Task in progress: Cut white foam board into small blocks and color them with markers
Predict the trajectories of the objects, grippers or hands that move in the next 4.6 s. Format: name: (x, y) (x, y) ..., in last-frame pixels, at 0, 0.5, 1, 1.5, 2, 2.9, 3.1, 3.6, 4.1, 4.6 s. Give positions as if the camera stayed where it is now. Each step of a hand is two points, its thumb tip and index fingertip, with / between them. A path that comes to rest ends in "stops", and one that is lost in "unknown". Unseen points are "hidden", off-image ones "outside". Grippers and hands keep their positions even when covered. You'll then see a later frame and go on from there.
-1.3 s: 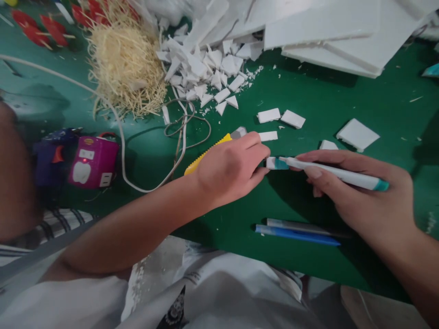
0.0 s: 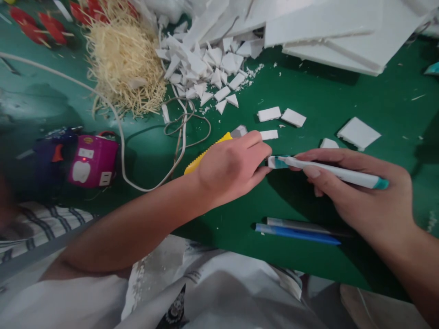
white marker with teal end: (335, 173) (353, 173) (365, 173) (361, 174) (350, 180) (347, 173) (350, 178) (346, 173) stops
left hand: (265, 163)/(259, 162) (260, 159)/(266, 156) (282, 176)/(261, 160) (266, 164)/(263, 158) (261, 164)/(263, 160) stops
right hand: (297, 164)/(296, 162) (312, 158)/(307, 163) (321, 158)/(318, 158) (318, 159)/(315, 162) (305, 165)/(305, 172) (308, 162)/(308, 166) (309, 163)/(309, 169) (308, 163)/(306, 166) stops

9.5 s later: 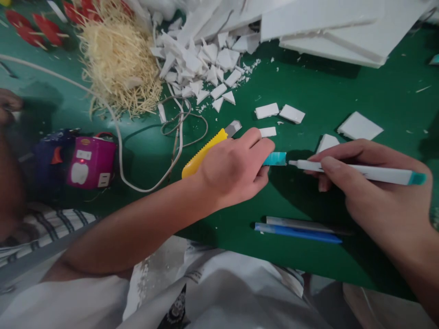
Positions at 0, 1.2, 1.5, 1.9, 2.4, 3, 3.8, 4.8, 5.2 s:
white marker with teal end: (357, 172) (356, 174) (355, 174) (357, 176) (393, 156) (359, 155) (357, 157) (365, 150) (380, 162)
small foam block colored teal: (274, 159) (274, 159) (274, 159) (272, 160) (278, 158) (288, 165) (289, 168) (278, 159) (279, 165)
left hand: (257, 162)/(261, 157) (257, 162)/(262, 157) (256, 163)/(261, 158) (255, 164)/(258, 159) (261, 163)/(266, 158) (270, 172)/(274, 164) (272, 176)/(276, 167) (261, 168)/(266, 162) (261, 168)/(269, 162)
right hand: (315, 157)/(311, 166) (310, 160)/(310, 169) (311, 162)/(311, 171) (314, 161)/(313, 170) (333, 153)/(335, 133) (304, 174)/(301, 149) (306, 176)/(304, 152) (313, 168)/(316, 141) (336, 158)/(330, 134)

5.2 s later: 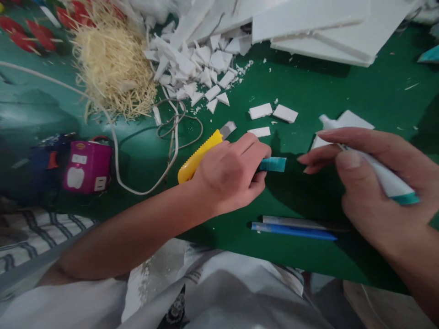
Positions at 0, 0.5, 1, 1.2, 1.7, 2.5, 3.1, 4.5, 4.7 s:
white marker with teal end: (367, 159) (371, 165) (374, 177) (356, 178) (336, 165) (341, 173) (339, 170) (338, 172) (331, 166)
left hand: (256, 168)/(264, 161) (274, 178)/(255, 160) (262, 168)/(263, 149) (262, 166)/(259, 154) stops
right hand: (326, 156)/(319, 133) (347, 147)/(332, 141) (325, 161)/(316, 160) (304, 166)/(309, 160) (299, 153)/(299, 155) (303, 156)/(301, 169) (299, 155)/(298, 164) (297, 158)/(295, 167) (296, 157)/(295, 158)

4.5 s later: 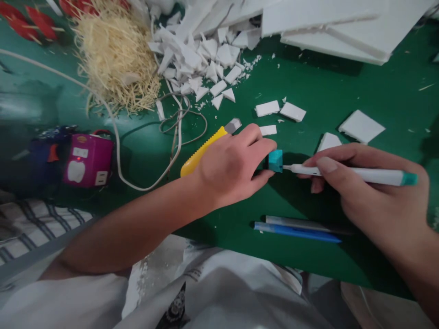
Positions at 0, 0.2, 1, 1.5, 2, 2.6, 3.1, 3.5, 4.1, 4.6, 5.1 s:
white marker with teal end: (350, 174) (341, 167) (341, 166) (340, 168) (341, 172) (340, 166) (340, 169) (347, 175) (337, 168) (343, 173) (335, 169)
right hand: (306, 158)/(303, 168) (305, 156)/(303, 158) (306, 156)/(305, 157) (305, 157)/(304, 158) (302, 161)/(300, 167) (303, 157)/(301, 154) (305, 156)/(302, 162) (305, 158)/(302, 173) (303, 155)/(300, 159) (302, 156)/(299, 168) (298, 156)/(296, 162)

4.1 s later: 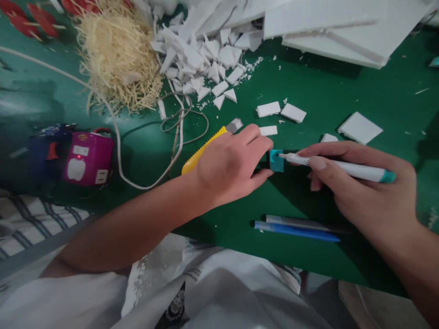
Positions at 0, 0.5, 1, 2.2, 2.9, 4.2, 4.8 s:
white marker with teal end: (337, 167) (342, 172) (335, 168) (332, 167) (337, 169) (353, 166) (349, 172)
left hand: (263, 166)/(261, 155) (264, 166)/(263, 155) (263, 166)/(262, 155) (264, 166)/(261, 155) (265, 166)/(261, 154) (256, 159)/(262, 151) (257, 158)/(259, 155)
right hand: (304, 155)/(300, 158) (302, 156)/(299, 168) (299, 156)/(296, 161) (297, 157)/(294, 159) (300, 155)/(298, 162) (316, 152)/(311, 157) (306, 155)/(302, 166)

